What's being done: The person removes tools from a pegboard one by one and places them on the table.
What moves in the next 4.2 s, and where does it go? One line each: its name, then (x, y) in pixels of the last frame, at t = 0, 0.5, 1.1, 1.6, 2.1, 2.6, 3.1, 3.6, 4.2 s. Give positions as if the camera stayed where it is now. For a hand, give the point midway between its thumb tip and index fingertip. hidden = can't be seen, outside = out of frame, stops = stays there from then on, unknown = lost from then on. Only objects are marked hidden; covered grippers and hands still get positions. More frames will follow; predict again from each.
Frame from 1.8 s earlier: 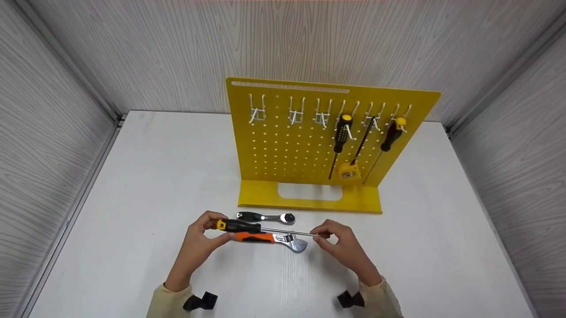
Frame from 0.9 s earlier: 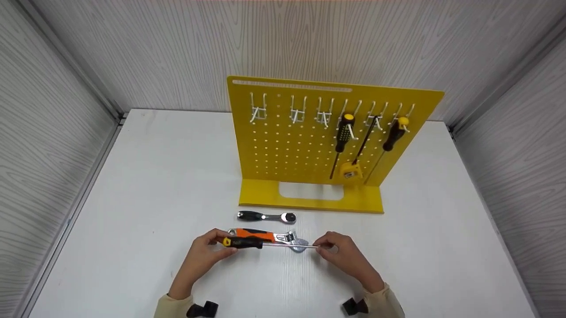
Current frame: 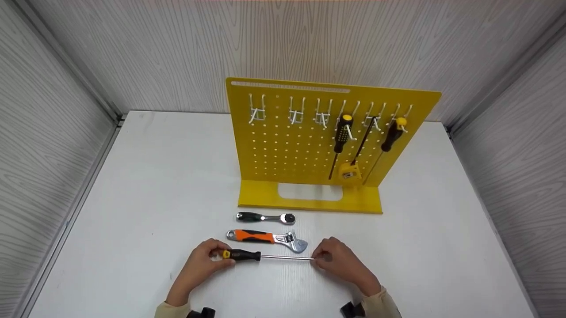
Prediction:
black and yellow screwdriver with silver shaft: (264, 256) (264, 256) (263, 256) (263, 256) (265, 255) (276, 252) stops
left hand: (230, 251) (229, 251) (229, 251) (229, 251) (229, 249) (226, 243) (216, 225) (209, 203) (231, 180)
right hand: (310, 255) (308, 257) (307, 257) (308, 257) (309, 256) (309, 251) (315, 232) (335, 208) (335, 192)

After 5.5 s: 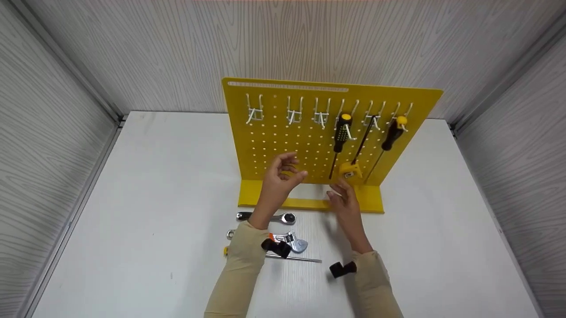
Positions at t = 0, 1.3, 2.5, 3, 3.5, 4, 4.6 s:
screwdriver with yellow-dotted black handle: (339, 147) (339, 147) (340, 154) (341, 155) (341, 161) (343, 164) (346, 168)
left hand: (298, 160) (333, 153) (335, 152) (335, 153) (337, 160) (337, 163) (340, 167)
right hand: (330, 181) (325, 177) (326, 191) (325, 192) (324, 195) (325, 197) (327, 203)

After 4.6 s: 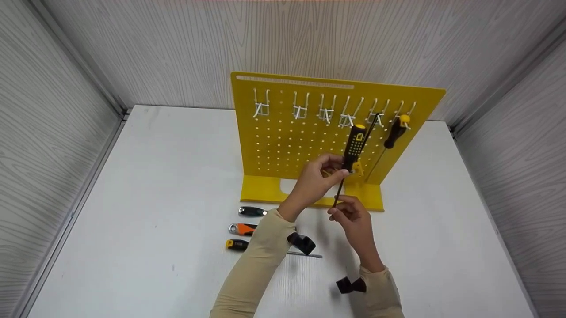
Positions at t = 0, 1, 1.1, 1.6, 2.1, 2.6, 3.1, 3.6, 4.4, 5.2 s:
screwdriver with yellow-dotted black handle: (348, 164) (352, 169) (353, 169) (358, 171) (355, 176) (349, 185) (349, 193) (350, 196) (348, 204) (346, 213)
left hand: (343, 163) (346, 167) (347, 167) (352, 169) (347, 166) (332, 173) (327, 183) (324, 191) (323, 199) (318, 210)
right hand: (329, 199) (335, 203) (337, 203) (343, 204) (352, 205) (368, 205) (378, 200) (382, 197) (376, 202) (371, 211)

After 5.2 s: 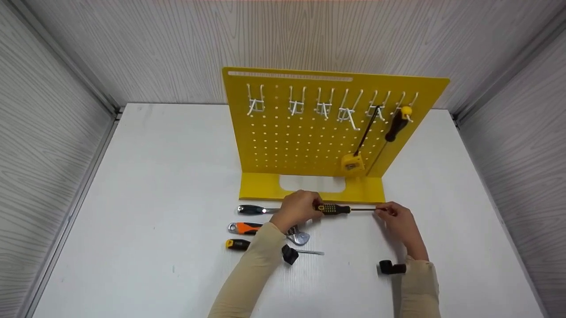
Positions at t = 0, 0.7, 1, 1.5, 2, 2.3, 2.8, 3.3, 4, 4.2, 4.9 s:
left hand: (319, 206) (318, 210) (318, 211) (319, 209) (319, 204) (319, 201) (327, 189) (331, 174) (337, 161) (337, 158) (343, 147)
right hand: (372, 205) (372, 210) (371, 210) (372, 210) (371, 210) (370, 210) (373, 201) (377, 191) (371, 183) (367, 182) (357, 175)

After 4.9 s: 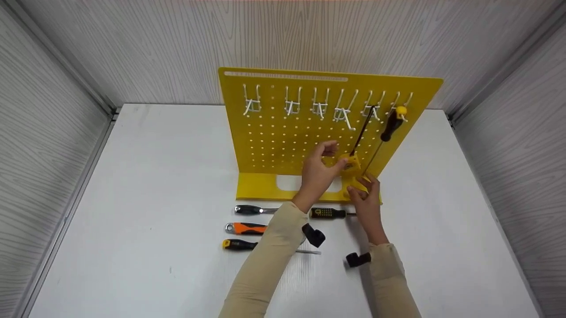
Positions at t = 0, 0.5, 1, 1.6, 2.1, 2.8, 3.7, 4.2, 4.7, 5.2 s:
yellow tape measure with black strap: (350, 164) (350, 164) (350, 164) (353, 166) (353, 170) (354, 173) (355, 177) (355, 181) (355, 188) (355, 195)
left hand: (339, 147) (346, 142) (352, 139) (357, 137) (358, 139) (357, 140) (361, 143) (363, 148) (361, 156) (356, 165)
right hand: (353, 175) (351, 166) (350, 163) (350, 165) (348, 167) (350, 171) (354, 173) (354, 177) (354, 185) (356, 191)

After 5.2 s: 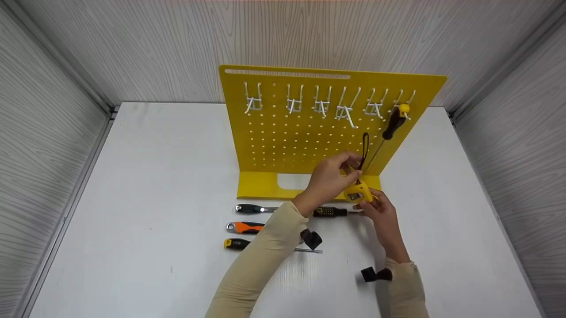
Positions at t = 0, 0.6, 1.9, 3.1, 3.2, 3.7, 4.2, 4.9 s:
yellow tape measure with black strap: (358, 193) (360, 203) (366, 230) (374, 241) (374, 241) (379, 238) (379, 235) (380, 233)
left hand: (358, 163) (355, 170) (343, 198) (322, 209) (322, 211) (323, 219) stops
right hand: (358, 190) (362, 198) (366, 225) (376, 234) (377, 234) (380, 230) (380, 227) (381, 223)

